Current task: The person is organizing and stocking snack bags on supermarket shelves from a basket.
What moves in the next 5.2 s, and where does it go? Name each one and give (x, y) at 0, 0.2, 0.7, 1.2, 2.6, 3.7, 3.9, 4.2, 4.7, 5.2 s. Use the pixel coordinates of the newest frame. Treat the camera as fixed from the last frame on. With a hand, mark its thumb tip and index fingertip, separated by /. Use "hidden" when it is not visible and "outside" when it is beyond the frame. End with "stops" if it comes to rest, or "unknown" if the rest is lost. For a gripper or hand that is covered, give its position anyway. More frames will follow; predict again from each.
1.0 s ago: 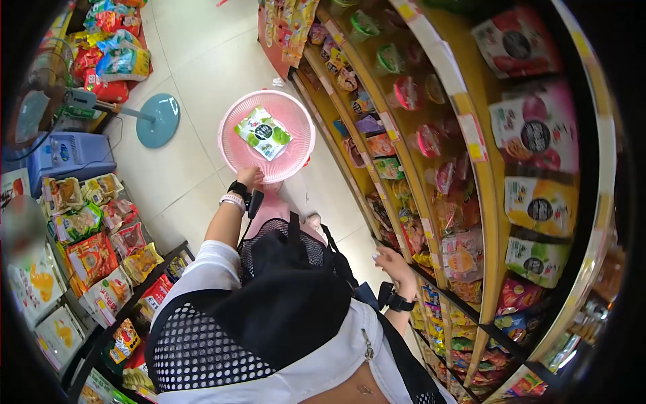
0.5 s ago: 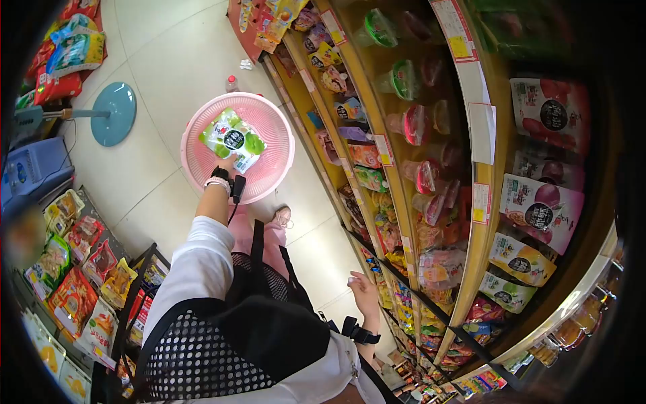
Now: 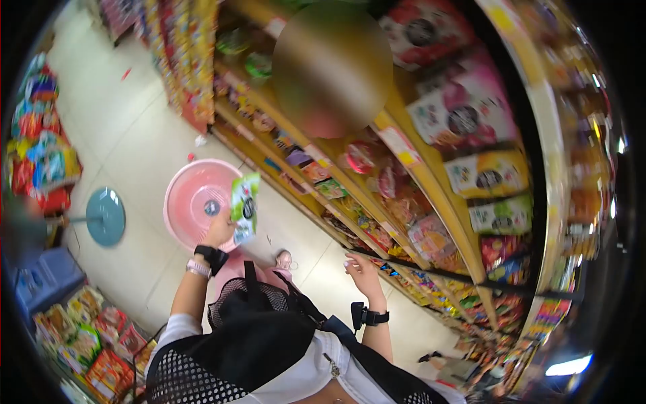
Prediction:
green plum jelly pouch: (244, 208) (329, 238) (485, 262) (497, 224) (503, 225) (503, 214) (501, 212) (502, 226) (504, 271) (404, 301)
bunch of green jelly pouches: (501, 216) (501, 216) (501, 216) hidden hidden hidden hidden (519, 222) (519, 267) (415, 276)
left hand: (233, 222)/(235, 212) (306, 246)/(314, 235) (482, 253)/(482, 248) (482, 220)/(482, 215) (490, 240)/(496, 205) (486, 233)/(481, 198) (486, 232)/(481, 198) (483, 235)/(482, 201) (484, 271)/(504, 225) (374, 298)/(374, 240)
right hand: (347, 263)/(348, 253) (362, 272)/(371, 253) (474, 269)/(474, 264) (489, 240)/(490, 236) (506, 236)/(520, 237) (522, 208)/(525, 196) (521, 202)/(522, 193) (526, 225)/(527, 221) (520, 275)/(523, 273) (421, 282)/(423, 281)

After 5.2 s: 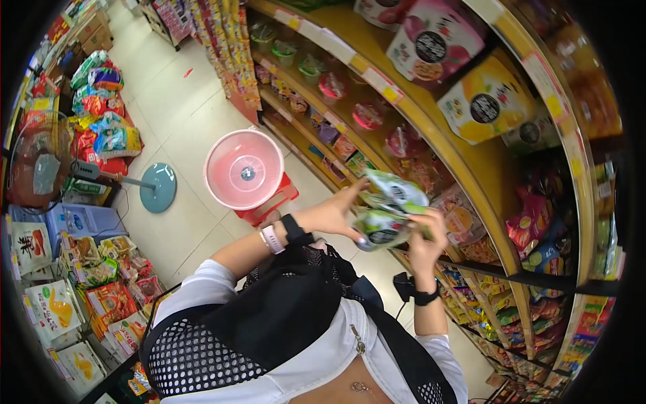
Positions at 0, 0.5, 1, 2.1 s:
green plum jelly pouch: (382, 230) (231, 182) (213, 159) (237, 165)
bunch of green jelly pouches: (394, 199) (237, 171) (224, 153) (267, 157)
left hand: (360, 240)/(364, 174) (227, 204)/(219, 195) (201, 202)/(196, 199) (268, 180)/(264, 175)
right hand: (411, 221)/(411, 215) (251, 175)/(253, 173) (230, 159)/(232, 159) (456, 121)/(462, 115)

